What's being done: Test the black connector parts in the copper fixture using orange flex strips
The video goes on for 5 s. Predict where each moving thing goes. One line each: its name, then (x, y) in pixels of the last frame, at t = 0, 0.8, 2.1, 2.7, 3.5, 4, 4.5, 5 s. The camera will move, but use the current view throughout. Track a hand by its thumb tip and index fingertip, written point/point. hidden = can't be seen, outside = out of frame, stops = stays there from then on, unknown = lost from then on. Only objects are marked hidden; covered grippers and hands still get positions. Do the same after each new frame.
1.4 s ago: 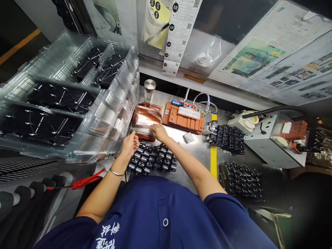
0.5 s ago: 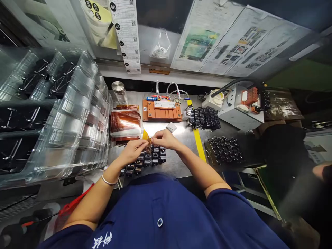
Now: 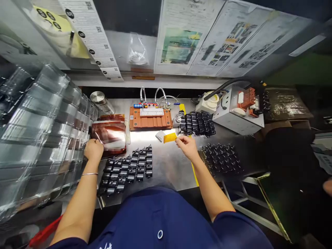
orange flex strip: (170, 138) (171, 136) (153, 112) stops
left hand: (99, 141)/(98, 141) (184, 107)/(185, 105) (142, 114)/(139, 115) (142, 115)/(141, 115) (143, 114)/(140, 115) (141, 115)/(140, 115) (141, 115)/(140, 115) (137, 118)/(138, 121)
right hand: (177, 140)/(176, 141) (176, 139)/(173, 141) (164, 116)/(165, 116) (168, 111)/(169, 114) (160, 100)/(163, 104) (163, 102)/(164, 105) (155, 98)/(158, 103) (154, 132)/(158, 133)

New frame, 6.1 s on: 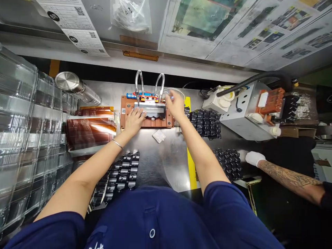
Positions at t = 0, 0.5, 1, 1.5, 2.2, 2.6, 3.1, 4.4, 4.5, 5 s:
blue-handled valve lever: (181, 105) (181, 105) (181, 105) (181, 105) (179, 103) hidden hidden (179, 92) stops
right hand: (165, 96)/(166, 92) (162, 91)/(165, 94) (163, 94)/(163, 97) (132, 99)/(134, 99) (179, 98)/(182, 96) (167, 97)/(168, 99) (161, 94)/(165, 97) (182, 91)/(180, 93) (181, 91)/(178, 92) (166, 94)/(166, 92)

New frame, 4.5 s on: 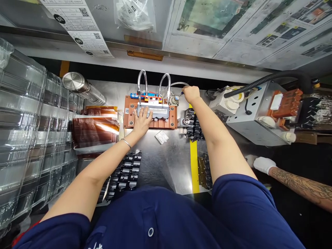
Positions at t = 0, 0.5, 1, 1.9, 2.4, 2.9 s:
long black connector part: (154, 112) (155, 112) (154, 113) (154, 113) (154, 113) (153, 136)
blue-handled valve lever: (183, 93) (184, 92) (185, 91) (183, 94) (188, 99) (188, 99)
small white folded pad: (162, 137) (162, 137) (162, 137) (174, 121) (180, 112) hidden
left hand: (151, 119)/(152, 112) (151, 119)/(153, 112) (149, 120)/(153, 112) (152, 120)/(153, 112) (150, 117)/(149, 111) (142, 140)/(135, 130)
right hand: (186, 92)/(183, 93) (170, 95)/(170, 93) (164, 102)/(166, 99) (183, 97)/(183, 89) (182, 106)/(183, 102) (167, 144)/(167, 131)

